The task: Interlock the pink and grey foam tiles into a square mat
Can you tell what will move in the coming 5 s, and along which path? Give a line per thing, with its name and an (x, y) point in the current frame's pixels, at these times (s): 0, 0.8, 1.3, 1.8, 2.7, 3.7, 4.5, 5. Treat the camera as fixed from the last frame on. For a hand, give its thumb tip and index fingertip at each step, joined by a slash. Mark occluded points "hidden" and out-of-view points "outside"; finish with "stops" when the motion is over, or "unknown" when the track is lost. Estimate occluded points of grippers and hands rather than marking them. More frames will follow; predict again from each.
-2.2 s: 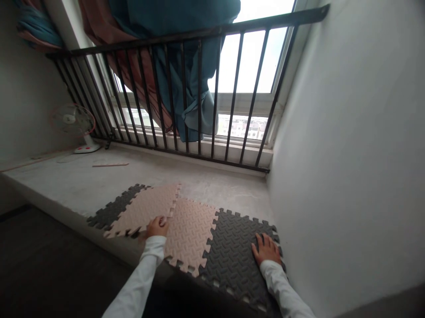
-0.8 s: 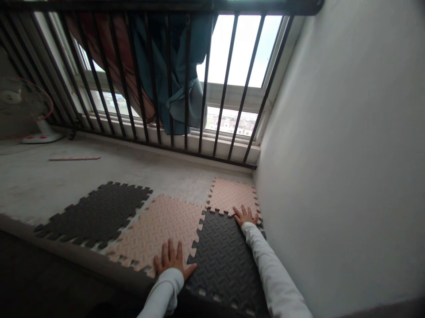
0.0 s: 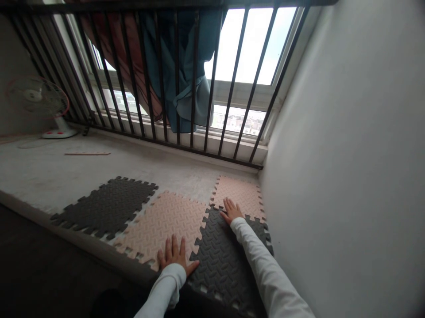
grey foam tile: (108, 207) (108, 207) (108, 207) (118, 198) (199, 175) (197, 170) (197, 180) (196, 182)
right hand: (221, 212)/(225, 201) (238, 212)/(245, 206) (234, 206)/(240, 200) (234, 207)/(240, 201) unknown

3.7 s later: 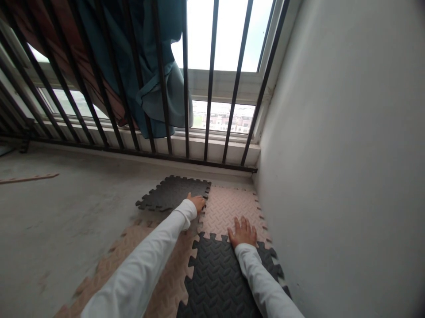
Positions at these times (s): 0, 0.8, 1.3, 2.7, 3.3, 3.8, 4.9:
grey foam tile: (173, 193) (175, 204) stops
left hand: (200, 213)/(208, 207) (202, 228)/(206, 215) (193, 224)/(183, 212) (169, 227)/(155, 216) (170, 227)/(155, 216) (192, 244)/(192, 229) outside

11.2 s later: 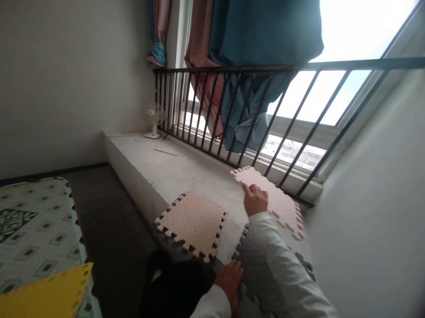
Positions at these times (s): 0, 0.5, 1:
pink foam tile: (271, 198) (191, 217) (192, 218)
right hand: (246, 191)/(242, 183) (204, 255)/(204, 240) (212, 251)/(211, 244)

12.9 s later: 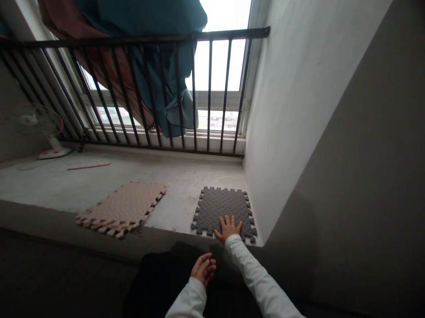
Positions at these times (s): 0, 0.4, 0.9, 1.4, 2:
pink foam tile: (125, 205) (125, 205) (128, 205) (148, 204) (181, 205)
left hand: (209, 258)/(209, 255) (204, 261)/(204, 257) (145, 226)/(149, 218) (169, 215)/(171, 211) (201, 221)/(205, 214)
right hand: (215, 230)/(220, 217) (217, 227)/(223, 217) (231, 207)/(237, 202) stops

